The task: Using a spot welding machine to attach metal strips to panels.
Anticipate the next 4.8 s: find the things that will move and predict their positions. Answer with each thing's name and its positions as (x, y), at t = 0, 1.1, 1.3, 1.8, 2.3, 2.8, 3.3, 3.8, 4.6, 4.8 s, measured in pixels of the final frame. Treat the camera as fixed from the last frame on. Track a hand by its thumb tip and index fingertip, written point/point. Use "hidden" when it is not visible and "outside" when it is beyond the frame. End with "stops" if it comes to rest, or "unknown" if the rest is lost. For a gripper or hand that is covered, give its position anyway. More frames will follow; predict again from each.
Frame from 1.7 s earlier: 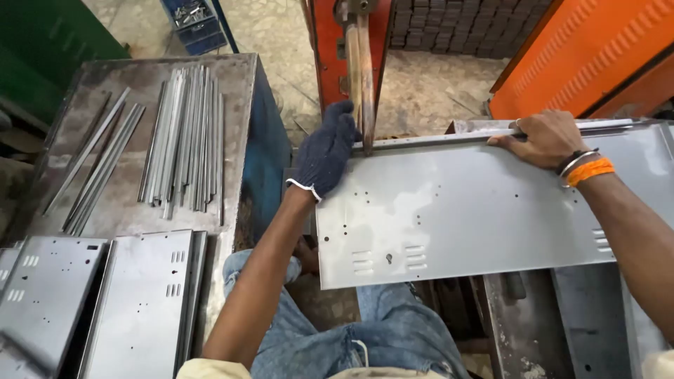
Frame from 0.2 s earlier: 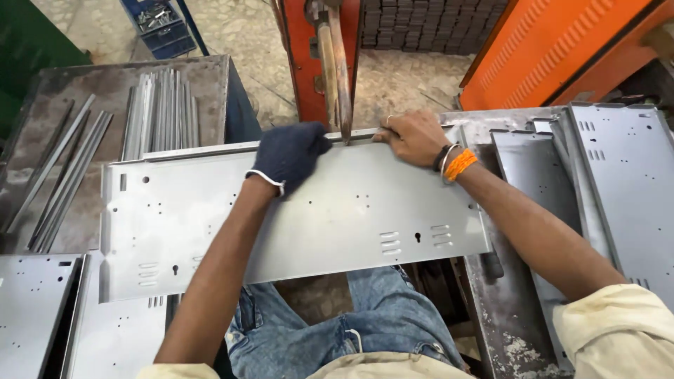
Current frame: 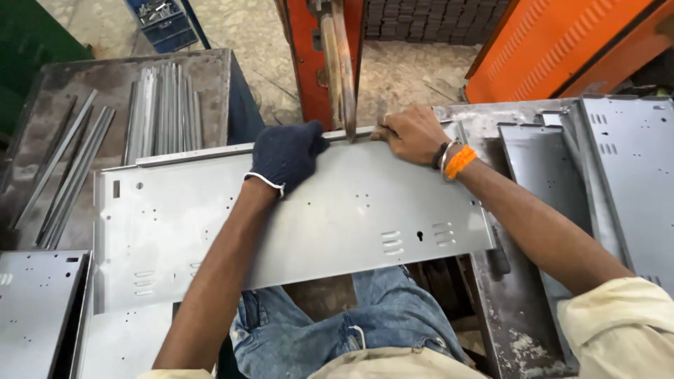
grey perforated sheet-metal panel: (295, 219) (225, 242) (224, 237) (253, 275) (326, 319) (322, 328) (196, 355) outside hidden hidden
grey perforated sheet-metal panel: (637, 187) (637, 187) (637, 187) (637, 187) (637, 187) (637, 187) (637, 187) (637, 187) (637, 187) outside
long silver spacer bar: (295, 142) (215, 164) (211, 166) (238, 193) (329, 247) (319, 255) (424, 214) (339, 251) (624, 243) (617, 261)
thin metal channel strip: (295, 148) (214, 170) (211, 172) (238, 200) (329, 252) (314, 262) (146, 346) outside hidden hidden
left hand: (323, 141)/(315, 140) (252, 163)/(241, 162) (250, 163)/(243, 160) (276, 196)/(266, 195) (338, 256)/(332, 245) (335, 264)/(330, 247) (168, 299)/(167, 285) (131, 293)/(126, 284) (522, 282)/(522, 265) (525, 282)/(523, 267)
right hand: (375, 134)/(393, 138) (388, 140)/(363, 122) (390, 141)/(371, 110) (398, 157)/(391, 137) (397, 254)/(399, 223) (353, 262)/(356, 241) (457, 233)/(460, 227) (375, 263)/(377, 259) (626, 237)/(640, 242) (591, 245)/(639, 241)

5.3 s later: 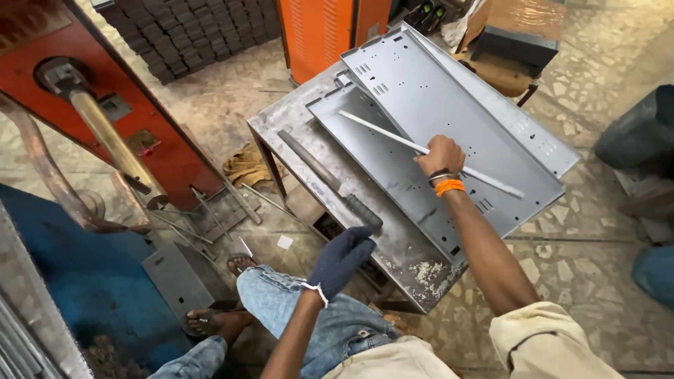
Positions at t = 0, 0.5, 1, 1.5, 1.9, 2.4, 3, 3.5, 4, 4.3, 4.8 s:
grey perforated sheet-metal panel: (453, 132) (412, 150) (315, 172) (170, 247) (164, 224) (132, 226) (171, 208) (169, 204) (168, 205) (163, 205) (166, 217)
long silver spacer bar: (432, 154) (364, 117) (369, 129) (214, 156) (285, 122) (122, 177) (121, 144) (134, 142) (127, 143) (116, 145) (113, 153)
left hand: (368, 245)/(370, 233) (415, 190)/(408, 181) (287, 234)/(288, 217) (170, 341)/(169, 326) (193, 296)/(211, 268) (146, 288)/(152, 276) (87, 344)/(77, 339) (57, 376)/(59, 378) (54, 378)/outside outside unknown
right hand: (417, 159)/(430, 151) (382, 144)/(394, 150) (372, 147)/(367, 159) (223, 196)/(226, 200) (282, 130)/(288, 120) (139, 164)/(144, 155) (130, 139)/(146, 138) (141, 140)/(162, 140) (134, 140)/(155, 139) (129, 141)/(136, 135) (117, 149)/(130, 140)

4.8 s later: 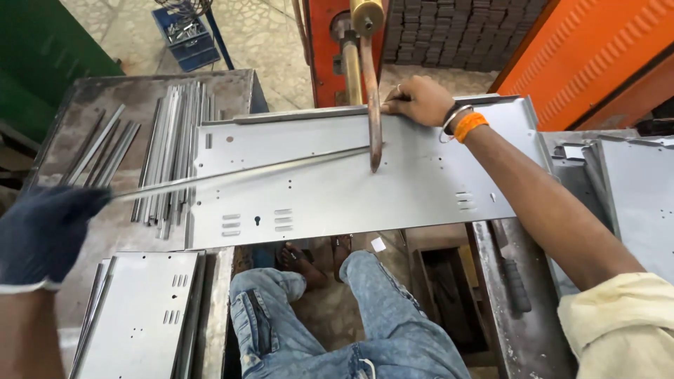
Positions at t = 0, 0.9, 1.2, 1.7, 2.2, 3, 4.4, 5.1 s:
grey perforated sheet-metal panel: (369, 174) (370, 166) (371, 165) (372, 163) (367, 164) (368, 171) (454, 227) (506, 220)
long silver spacer bar: (377, 107) (365, 104) (359, 104) (356, 104) (358, 104) (360, 107) (454, 158) (505, 148)
thin metal channel strip: (238, 149) (364, 109) (359, 110) (356, 110) (358, 110) (360, 113) (454, 164) (505, 155)
right hand: (384, 107)/(391, 105) (385, 107)/(385, 99) (381, 108)/(392, 104) (370, 112)/(392, 105) (369, 111)/(387, 104) (383, 108)/(395, 110) (454, 159)/(477, 158) (503, 157)/(535, 161)

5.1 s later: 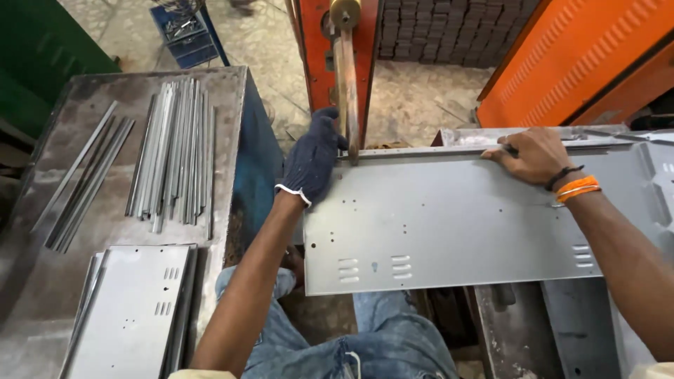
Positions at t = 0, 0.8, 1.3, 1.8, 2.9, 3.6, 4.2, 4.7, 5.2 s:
grey perforated sheet-metal panel: (484, 216) (340, 222) (292, 228) (291, 236) (237, 242) (307, 338) (307, 337) (151, 376) (114, 311)
long silver spacer bar: (484, 144) (347, 149) (299, 159) (295, 163) (240, 172) (327, 269) (305, 276) (404, 244) (338, 281)
thin metal channel strip: (484, 152) (347, 156) (298, 165) (294, 170) (240, 178) (326, 274) (300, 283) (90, 351) hidden
left hand: (331, 128)/(338, 117) (225, 169)/(220, 166) (330, 164)/(327, 155) (334, 165)/(329, 158) (284, 175)/(270, 171) (352, 273)/(340, 263) (330, 278)/(326, 270) (105, 327)/(109, 318) (255, 268)/(263, 262)
right hand: (486, 154)/(518, 158) (426, 148)/(430, 141) (377, 156)/(393, 157) (374, 159)/(385, 158) (401, 153)/(382, 127) (401, 276)/(402, 246) (370, 275)/(369, 257) (444, 270)/(444, 269) (375, 300)/(385, 302)

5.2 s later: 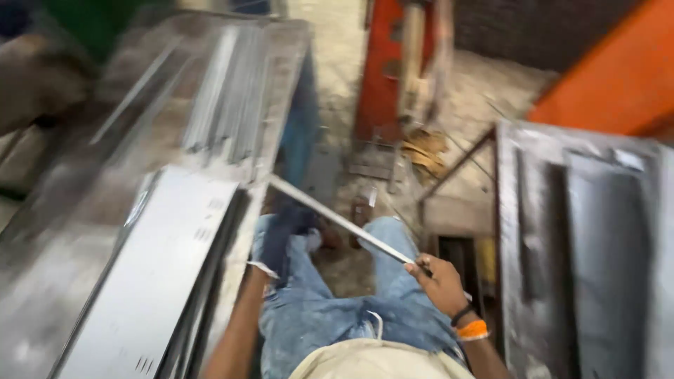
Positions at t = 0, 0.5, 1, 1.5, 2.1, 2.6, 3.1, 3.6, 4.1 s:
mottled grey perforated sheet-metal panel: (661, 258) (661, 258) outside outside (613, 212) (439, 162) (420, 137) (421, 134) (415, 135)
long silver spacer bar: (374, 240) (636, 303) (657, 296) (645, 246) (664, 234) (517, 117) (602, 153) (436, 78) (450, 76)
left hand: (296, 213)/(303, 209) (519, 310)/(525, 291) (547, 319)/(547, 309) (657, 353)/(652, 333) (531, 254)/(536, 228) (375, 231)/(374, 210) (325, 138)/(313, 98) (330, 97)/(330, 67) (226, 34)/(230, 30)
right hand: (409, 264)/(417, 270) (630, 317)/(640, 308) (656, 294)/(661, 290) (644, 262)/(654, 262) (638, 240)/(624, 238) (486, 164)/(484, 170) (581, 156)/(586, 144) (438, 82)/(458, 64) (457, 85)/(472, 91)

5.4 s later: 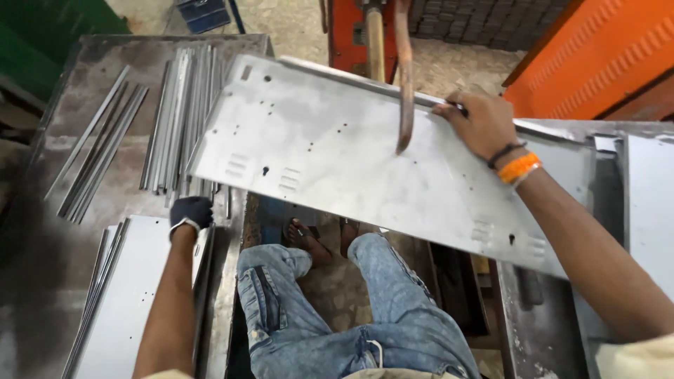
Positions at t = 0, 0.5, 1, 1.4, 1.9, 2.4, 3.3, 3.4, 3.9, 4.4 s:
mottled grey perforated sheet-metal panel: (390, 160) (399, 157) (401, 159) (397, 153) (400, 157) (401, 155) (405, 159) (407, 156) (404, 154) (400, 155)
long silver spacer bar: (427, 100) (415, 93) (417, 91) (416, 94) (411, 93) (411, 89) (408, 90) (407, 87) (400, 86) (401, 86)
thin metal channel strip: hidden (197, 133) (200, 151) (185, 180) hidden hidden (404, 97) (405, 95) (399, 93) (400, 93)
left hand: (212, 203)/(211, 205) (208, 208)/(192, 205) (182, 212)/(182, 224) (159, 266)/(153, 252) unknown
right hand: (437, 108)/(448, 104) (431, 102)/(440, 99) (435, 101)/(438, 99) (432, 101)/(434, 99) (425, 99)/(430, 97) (425, 93)/(432, 89) (423, 90)/(425, 85) stops

